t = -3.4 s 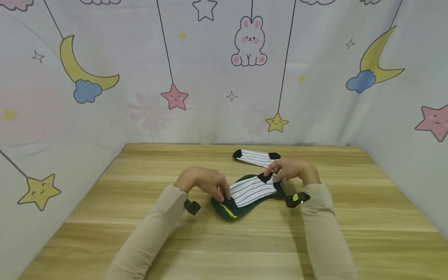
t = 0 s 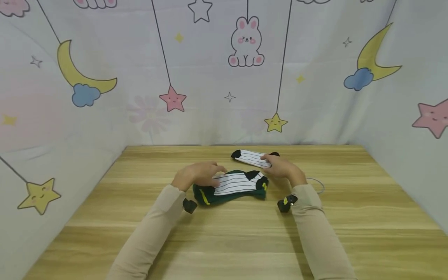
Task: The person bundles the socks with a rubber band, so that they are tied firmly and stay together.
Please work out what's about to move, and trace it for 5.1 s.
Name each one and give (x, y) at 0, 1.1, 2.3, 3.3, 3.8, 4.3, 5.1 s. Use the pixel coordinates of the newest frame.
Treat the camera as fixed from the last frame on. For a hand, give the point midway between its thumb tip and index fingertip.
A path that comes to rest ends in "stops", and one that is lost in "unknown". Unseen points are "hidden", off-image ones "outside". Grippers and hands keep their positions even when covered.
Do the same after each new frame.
white striped sock: (253, 159) (249, 164) (248, 167) (250, 165) (250, 161) (249, 156) (246, 155)
left hand: (220, 177) (232, 170) (227, 177) (227, 172) (226, 167) (224, 162) (220, 157)
right hand: (258, 163) (258, 171) (260, 169) (265, 162) (268, 156) (269, 156) (263, 154)

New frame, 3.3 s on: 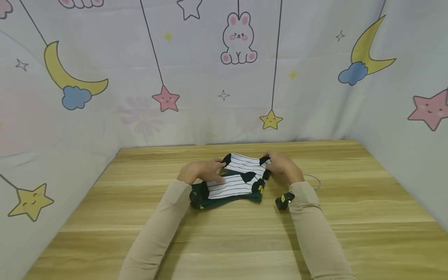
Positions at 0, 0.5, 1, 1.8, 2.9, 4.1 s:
white striped sock: (245, 164) (245, 160) (244, 154) (241, 154) (233, 163) (229, 175)
left hand: (222, 171) (221, 166) (219, 162) (215, 156) (208, 156) (201, 174)
right hand: (261, 161) (264, 154) (265, 154) (259, 153) (252, 157) (248, 166)

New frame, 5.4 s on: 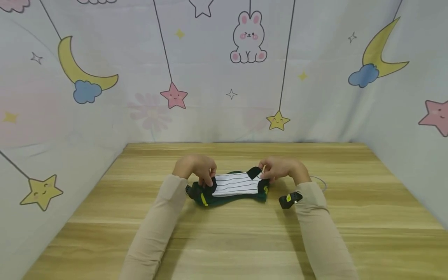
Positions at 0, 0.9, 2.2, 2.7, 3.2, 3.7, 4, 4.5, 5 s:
white striped sock: (236, 184) (236, 184) (236, 185) (237, 186) (237, 185) (236, 180) (235, 179) (235, 176) (233, 175)
left hand: (207, 182) (209, 181) (211, 184) (211, 182) (220, 172) (226, 167) (230, 161) (237, 154) (240, 154)
right hand: (255, 175) (255, 177) (259, 186) (257, 185) (257, 177) (253, 167) (250, 161) (247, 155) (243, 150)

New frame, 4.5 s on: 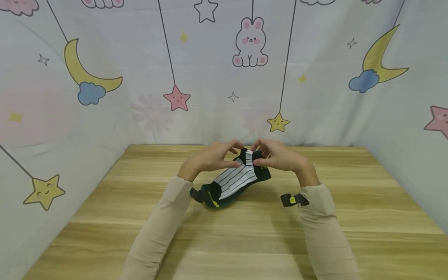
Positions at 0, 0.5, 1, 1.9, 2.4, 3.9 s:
right hand: (248, 156) (244, 151) (244, 151) (253, 149) (268, 149) (301, 172)

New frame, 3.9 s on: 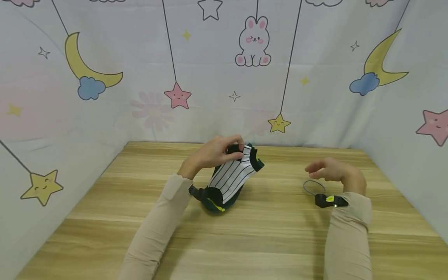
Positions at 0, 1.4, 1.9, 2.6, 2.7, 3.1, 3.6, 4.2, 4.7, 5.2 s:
dark green socks with yellow stripes: (234, 192) (233, 193) (233, 193) (233, 194) (233, 193) (233, 193) (238, 197) (241, 192) (241, 187) (241, 186)
thin blue rubber band: (314, 187) (313, 187) (312, 188) (312, 186) (312, 184) (310, 176) (298, 165) (294, 159) (287, 156) (277, 156)
right hand: (302, 173) (305, 184) (304, 185) (306, 184) (308, 181) (303, 169) (295, 157) (287, 149) (281, 145) (269, 149)

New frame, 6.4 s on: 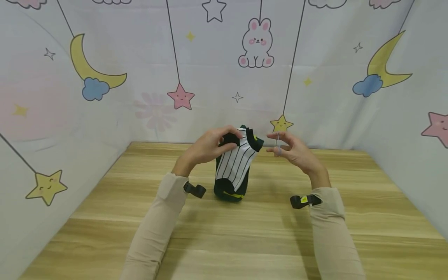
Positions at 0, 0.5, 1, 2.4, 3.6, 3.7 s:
white striped sock: (234, 163) (239, 163) (239, 163) (238, 172) (247, 177) (248, 176)
dark green socks with yellow stripes: (244, 182) (249, 181) (249, 181) (251, 184) (262, 183) (264, 182)
thin blue rubber band: (277, 145) (266, 146) (267, 147) (256, 153) (258, 150) (259, 148)
left hand: (235, 142) (239, 143) (240, 143) (245, 154) (251, 147) (250, 146)
right hand: (265, 143) (253, 141) (252, 140) (242, 149) (246, 150) (248, 148)

